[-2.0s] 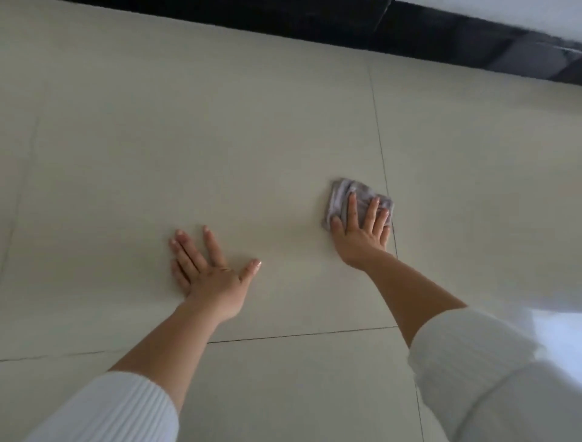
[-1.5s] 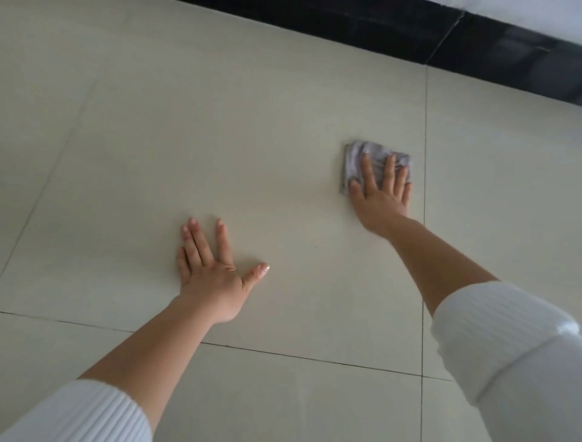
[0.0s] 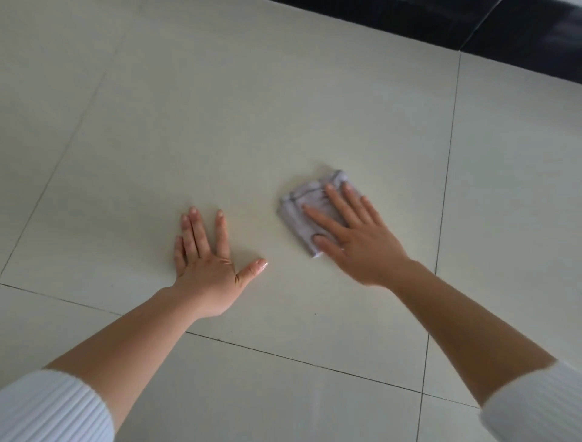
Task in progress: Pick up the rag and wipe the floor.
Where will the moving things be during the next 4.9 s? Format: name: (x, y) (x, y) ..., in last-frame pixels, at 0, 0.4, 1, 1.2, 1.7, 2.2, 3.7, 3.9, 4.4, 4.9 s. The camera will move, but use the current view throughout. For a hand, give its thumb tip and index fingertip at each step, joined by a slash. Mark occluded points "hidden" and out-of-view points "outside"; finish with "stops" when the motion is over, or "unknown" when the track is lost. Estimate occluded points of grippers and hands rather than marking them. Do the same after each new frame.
folded gray rag: (323, 211) (383, 127) (277, 196) (342, 237) (250, 234) (328, 310) (368, 197) (308, 170) (204, 315) (320, 411)
left hand: (266, 257)/(216, 208) (267, 255)/(216, 209) (266, 255)/(218, 206) (255, 265)/(221, 212) (161, 266)/(160, 208) (159, 271)/(155, 212) (177, 264)/(153, 206) (169, 264)/(153, 205) (173, 251)/(154, 202) (162, 266)/(155, 210)
right hand: (317, 236)/(309, 202) (357, 137)/(373, 111) (268, 217)/(259, 183) (331, 256)/(333, 219) (224, 243)/(240, 207) (307, 328)/(328, 285) (336, 200)/(364, 176) (281, 182)/(298, 151) (189, 342)/(195, 295) (287, 400)/(330, 383)

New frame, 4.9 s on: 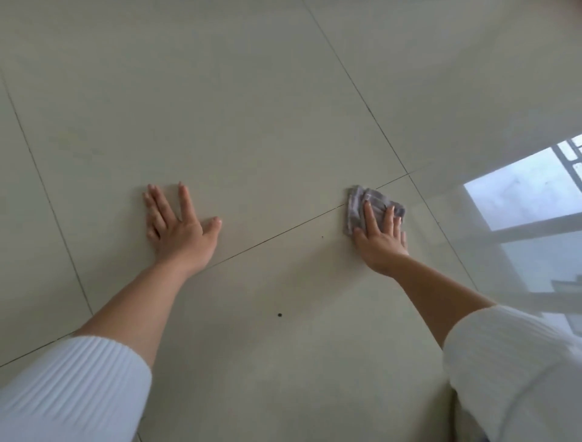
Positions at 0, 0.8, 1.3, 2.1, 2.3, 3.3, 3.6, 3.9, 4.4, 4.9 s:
folded gray rag: (375, 213) (264, 309) (271, 199) (237, 159) (156, 175) (22, 160) (107, 134) (94, 66) (69, 158) (17, 153)
left hand: (217, 215)/(178, 181) (211, 230)/(184, 188) (84, 264)/(44, 229) (46, 283)/outside (38, 285)/outside (23, 289)/outside (18, 285)/outside (7, 282)/outside (10, 280)/outside (32, 275)/outside
right hand: (356, 225)/(368, 200) (269, 338)/(250, 303) (248, 220)/(260, 184) (217, 182)/(229, 149) (135, 202)/(137, 163) (6, 195)/outside (106, 164)/(96, 131) (63, 89)/(78, 58) (81, 187)/(49, 158) (9, 181)/outside

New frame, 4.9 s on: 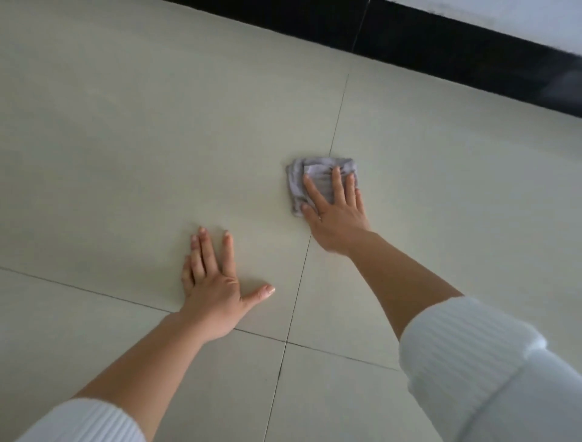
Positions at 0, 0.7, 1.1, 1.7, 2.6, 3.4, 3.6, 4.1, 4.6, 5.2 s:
folded gray rag: (322, 186) (265, 402) (313, 301) (416, 415) outside outside outside outside (198, 353) (426, 430)
left hand: (279, 282)/(220, 228) (224, 302)/(224, 242) (222, 296)/(223, 241) (223, 294)/(224, 243) (204, 327)/(204, 281) (184, 354)/(190, 304) (183, 354)/(188, 305) (129, 354)/(118, 294) (94, 338)/(70, 281) (143, 341)/(116, 281)
right hand: (304, 201)/(306, 172) (221, 419)/(259, 369) (285, 306)/(311, 275) (379, 398)/(419, 384) outside outside outside outside/(299, 441) (164, 369)/(186, 323) (380, 418)/(419, 396)

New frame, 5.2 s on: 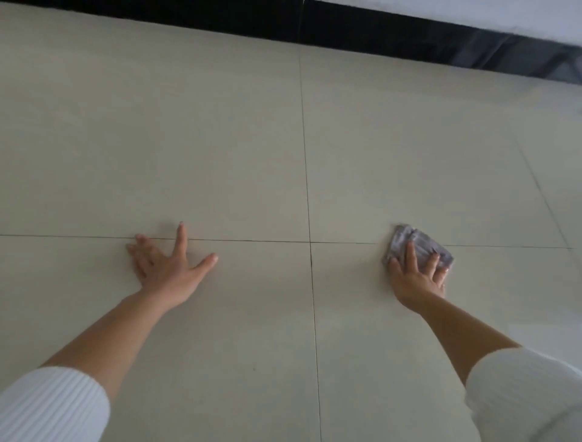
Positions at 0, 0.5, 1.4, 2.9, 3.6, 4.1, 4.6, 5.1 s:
folded gray rag: (417, 253) (263, 211) (218, 167) (118, 83) (194, 132) (54, 212) (219, 270) (88, 322)
left hand: (213, 255)/(178, 220) (232, 253)/(189, 215) (63, 189)/(33, 153) (42, 172)/outside (37, 171)/(8, 134) (41, 180)/(14, 151) (8, 256)/(10, 223) (4, 282)/(6, 248)
right hand: (389, 257)/(408, 241) (254, 236)/(245, 209) (196, 183)/(207, 158) (89, 93)/(112, 76) (170, 141)/(191, 125) (42, 240)/(38, 210) (187, 272)/(216, 251) (73, 359)/(77, 317)

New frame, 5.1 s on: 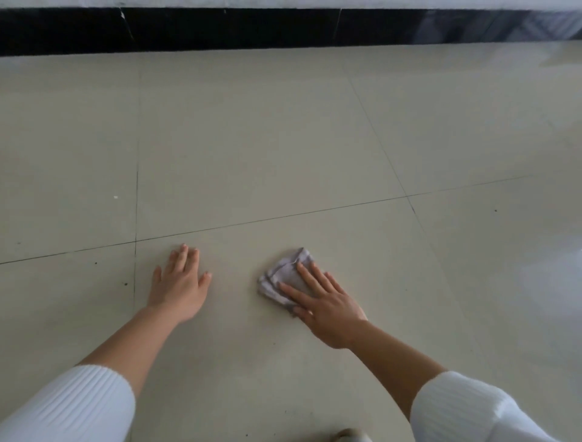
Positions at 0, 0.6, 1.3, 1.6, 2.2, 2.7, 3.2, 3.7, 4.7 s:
folded gray rag: (291, 280) (296, 232) (305, 243) (278, 217) hidden hidden hidden hidden hidden
left hand: (207, 268)/(192, 245) (209, 272)/(194, 246) (210, 271)/(198, 249) (188, 232)/(186, 226) unknown
right hand: (292, 306)/(280, 279) (276, 247)/(281, 217) (303, 252)/(300, 243) (291, 204)/(275, 221) unknown

